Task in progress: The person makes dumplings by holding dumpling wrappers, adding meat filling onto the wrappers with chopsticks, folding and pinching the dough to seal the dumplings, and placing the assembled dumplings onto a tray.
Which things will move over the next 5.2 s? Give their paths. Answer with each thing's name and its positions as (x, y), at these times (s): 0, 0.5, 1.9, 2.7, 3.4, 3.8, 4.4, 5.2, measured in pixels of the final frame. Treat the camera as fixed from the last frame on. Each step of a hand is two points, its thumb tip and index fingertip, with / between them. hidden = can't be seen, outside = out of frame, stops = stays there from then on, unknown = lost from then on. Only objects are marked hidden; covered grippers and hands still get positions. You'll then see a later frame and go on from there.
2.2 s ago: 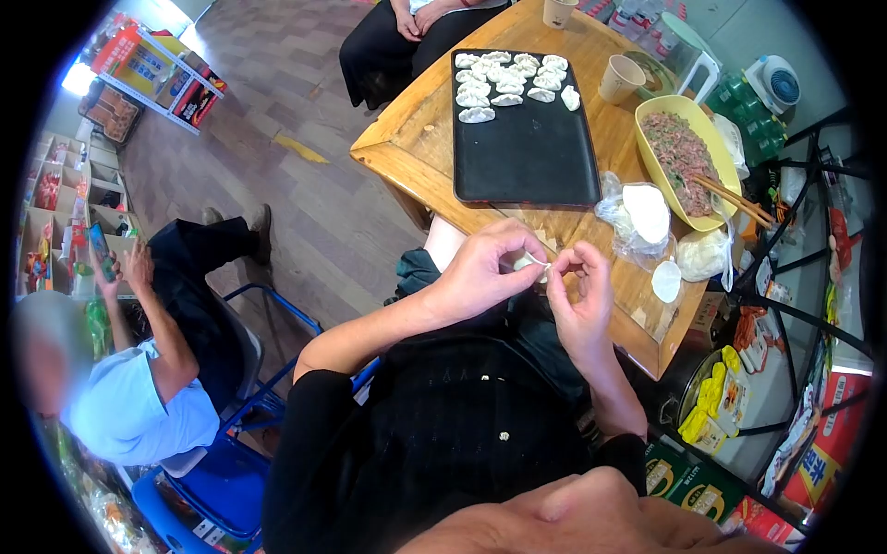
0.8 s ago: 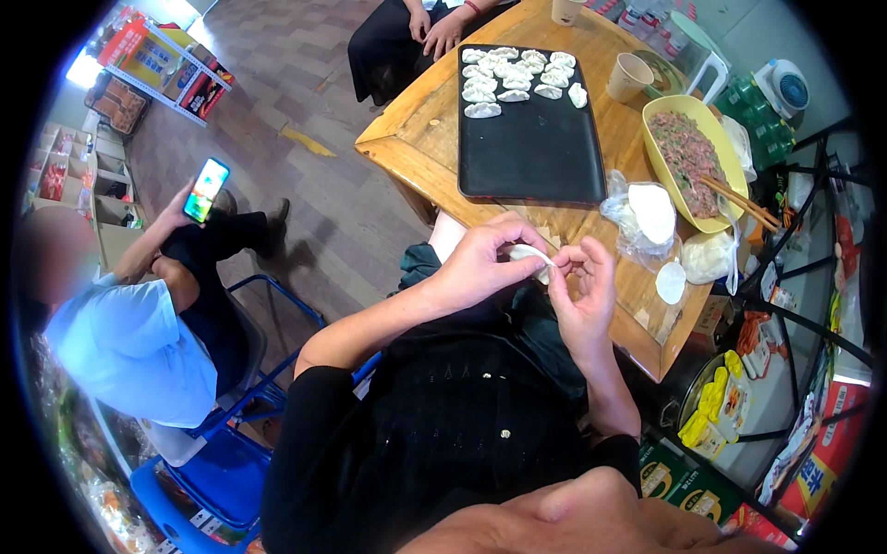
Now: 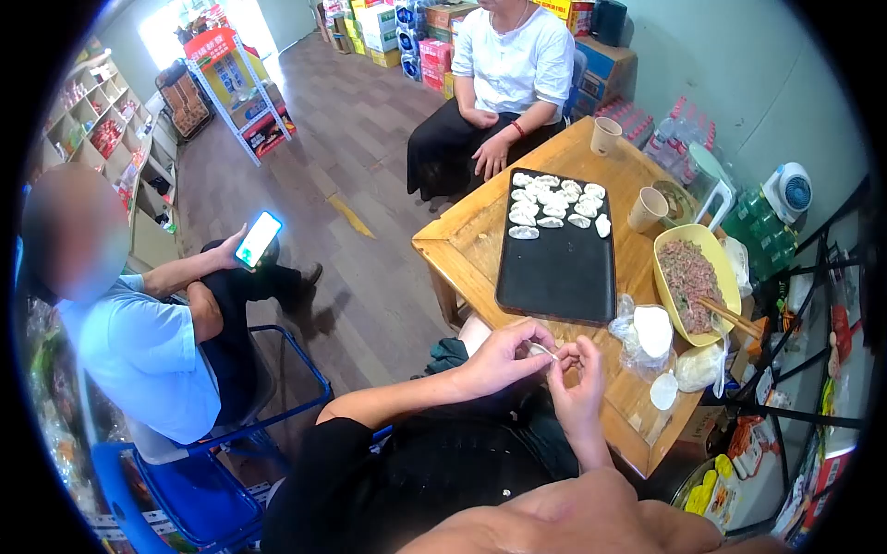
white pleated dumpling: (539, 352) (544, 355) (537, 362) (535, 369) (538, 348) (543, 345) (562, 347) (572, 340)
left hand: (546, 357)/(549, 345) (544, 352)/(543, 347) (532, 361)/(536, 354) (531, 361)/(532, 352) (528, 347)/(529, 335) (537, 345)/(547, 325) (558, 346)/(571, 333) (572, 347)/(589, 331)
right hand: (551, 362)/(575, 336) (550, 362)/(576, 334) (543, 365)/(564, 337) (536, 368)/(552, 351) (548, 357)/(564, 335) (552, 357)/(553, 338) (567, 354)/(571, 338) (575, 351)/(575, 329)

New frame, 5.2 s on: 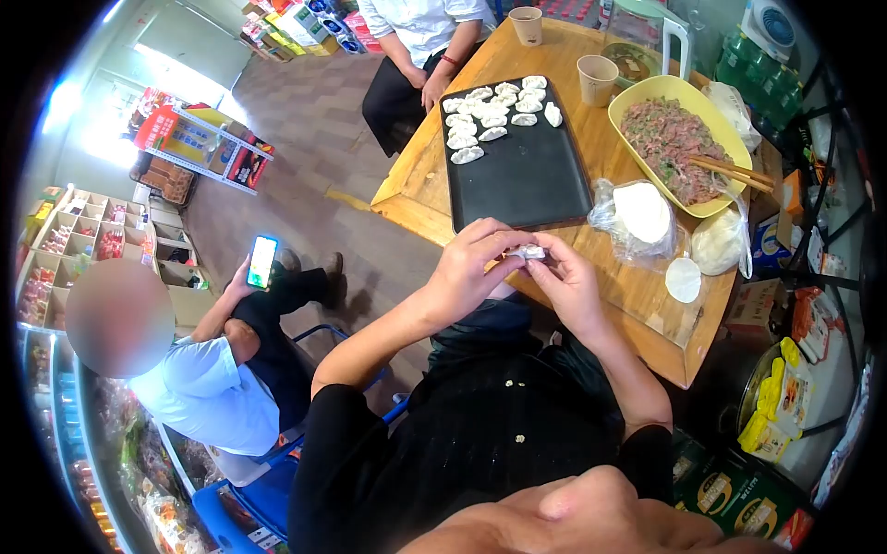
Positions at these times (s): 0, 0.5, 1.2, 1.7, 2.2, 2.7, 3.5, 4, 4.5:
white pleated dumpling: (528, 252) (529, 256) (529, 201) (505, 142) stops
left hand: (520, 261)/(530, 239) (516, 257)/(530, 244) (519, 198)/(525, 189) (503, 145)/(506, 136) (507, 146)/(510, 142) (630, 221)/(637, 208) (638, 230)/(636, 217) (634, 228)/(635, 222) (509, 153)/(511, 141)
right hand: (530, 263)/(524, 239) (537, 267)/(535, 227) (559, 248)/(563, 206) (557, 254)/(552, 216) (549, 286)/(535, 264) (564, 352)/(546, 358) (566, 354)/(541, 349) stops

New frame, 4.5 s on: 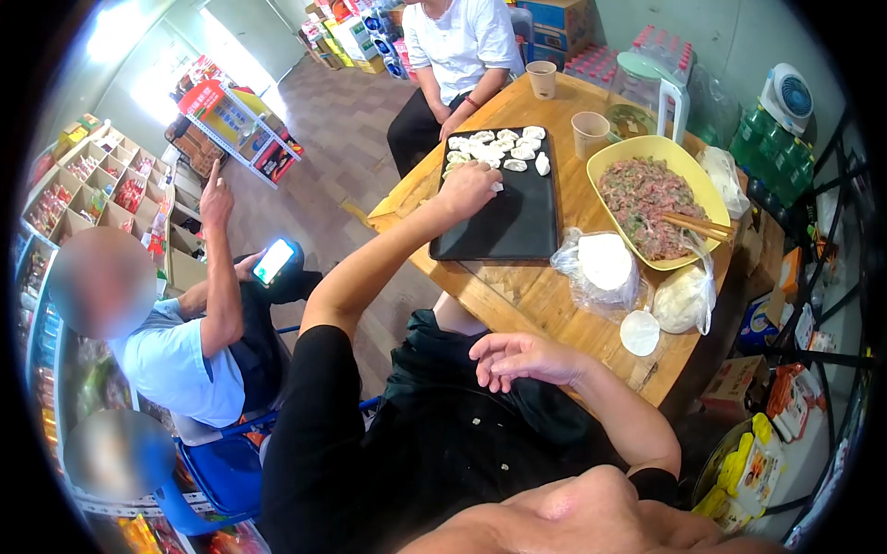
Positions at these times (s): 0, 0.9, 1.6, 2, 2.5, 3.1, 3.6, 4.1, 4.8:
round dumpling wrapper: hidden hidden (612, 261) (612, 260) (603, 236) (496, 302) (423, 329) (437, 306) (470, 319)
left hand: (493, 192)/(497, 182) (491, 184)/(496, 178) (590, 274)/(595, 263) (591, 272)/(595, 263) (591, 241)/(592, 239) (478, 283)/(484, 287) (389, 286)/(447, 277) (431, 307)/(469, 291) (468, 314)/(500, 318)
right hand: (492, 367)/(473, 363) (490, 372)/(473, 365) (494, 367)/(475, 360) (495, 363)/(478, 356) (496, 354)/(480, 349) (513, 291)/(494, 280) (412, 311)/(411, 308) (504, 289)/(512, 286) (680, 199)/(677, 201)

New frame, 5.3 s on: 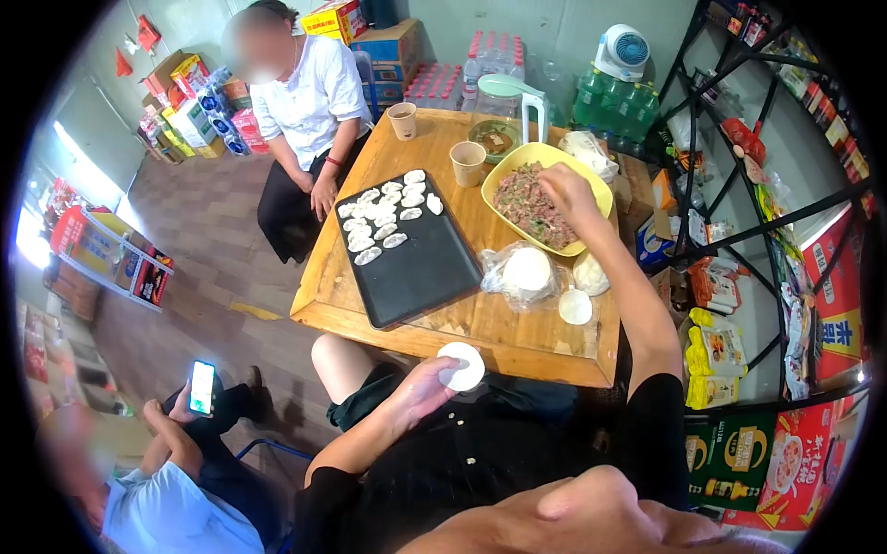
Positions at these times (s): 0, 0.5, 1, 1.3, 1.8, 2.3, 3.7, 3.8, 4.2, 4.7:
round dumpling wrapper: (460, 366) (460, 362) (455, 365) (464, 358) (457, 356) (455, 356) (459, 347) (459, 348) (462, 311) (469, 297)
pair of wooden chopsticks: (565, 198) (589, 198) (592, 194) (585, 204) (580, 196) (574, 205) (571, 219) (581, 223) (616, 225) (558, 300)
left hand: (459, 362)/(469, 354) (454, 360)/(473, 348) (445, 361)/(469, 350) (454, 356)/(479, 345) (448, 352)/(472, 340) (446, 353)/(470, 341) (449, 343)/(474, 331) (449, 342)/(472, 329) (442, 293)/(475, 291) (428, 266)/(479, 270)
right hand: (543, 184)/(542, 177) (573, 191)/(574, 184) (573, 186)/(572, 179) (573, 202)/(571, 194) (573, 185)/(569, 179) (566, 200)/(565, 188) (566, 215)/(565, 205) (572, 214)/(571, 202) (597, 206)/(596, 198) (563, 300)/(552, 285)

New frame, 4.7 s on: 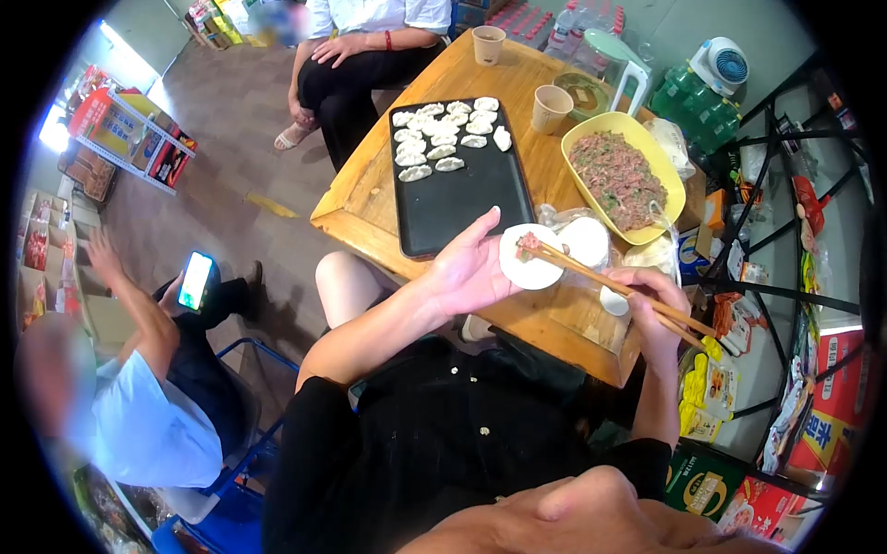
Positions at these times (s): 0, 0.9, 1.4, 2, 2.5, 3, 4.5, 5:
round dumpling wrapper: (531, 256) (506, 277) (496, 291) (496, 304) (498, 305) (498, 313) (485, 316) (497, 286)
pair of wooden chopsticks: (624, 292) (604, 286) (703, 218) (667, 204) (675, 205) (673, 194) (680, 207) (627, 270)
left hand: (494, 206)/(549, 229) (474, 234)/(526, 252) (468, 252)/(518, 273) (469, 266)/(516, 284) (473, 268)/(518, 285) (473, 273)/(518, 294) (460, 283)/(507, 297) (460, 238)/(520, 259)
right hand: (632, 296)/(626, 276) (626, 283)/(615, 276) (710, 207)/(702, 199) (665, 193)/(662, 188) (674, 194)/(669, 186) (677, 184)/(671, 177) (689, 199)/(684, 189) (675, 270)/(662, 256)

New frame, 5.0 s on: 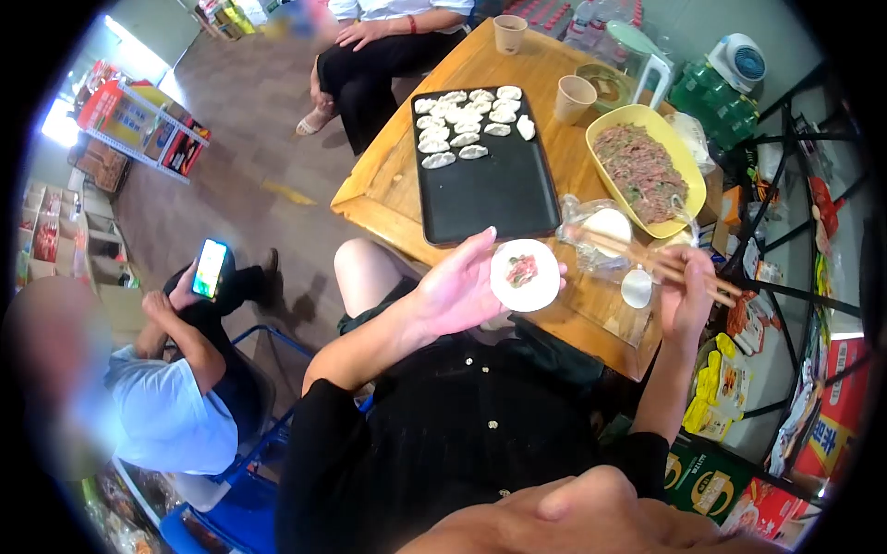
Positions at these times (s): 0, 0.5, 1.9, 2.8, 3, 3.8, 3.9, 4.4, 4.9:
round dumpling wrapper: (525, 274) (516, 290) (508, 307) (530, 314) (523, 307) (580, 265) (586, 255) (592, 241) (581, 248)
pair of wooden chopsticks: (651, 263) (619, 303) (718, 231) (683, 208) stops
left hand: (489, 226)/(548, 248) (475, 244)/(532, 265) (481, 268)/(534, 288) (534, 298)/(549, 278) (534, 308)/(533, 265) (586, 117)/(569, 94) (582, 118)/(570, 92) (599, 149)/(601, 147) (558, 238)/(576, 228)
right hand: (698, 265)/(686, 250) (658, 316)/(651, 293) (724, 218)/(719, 209) (567, 268)/(505, 277) (561, 265)/(504, 277) (614, 236)/(563, 236) (620, 232)/(573, 226) (639, 217)/(580, 212) (624, 222)/(573, 219)

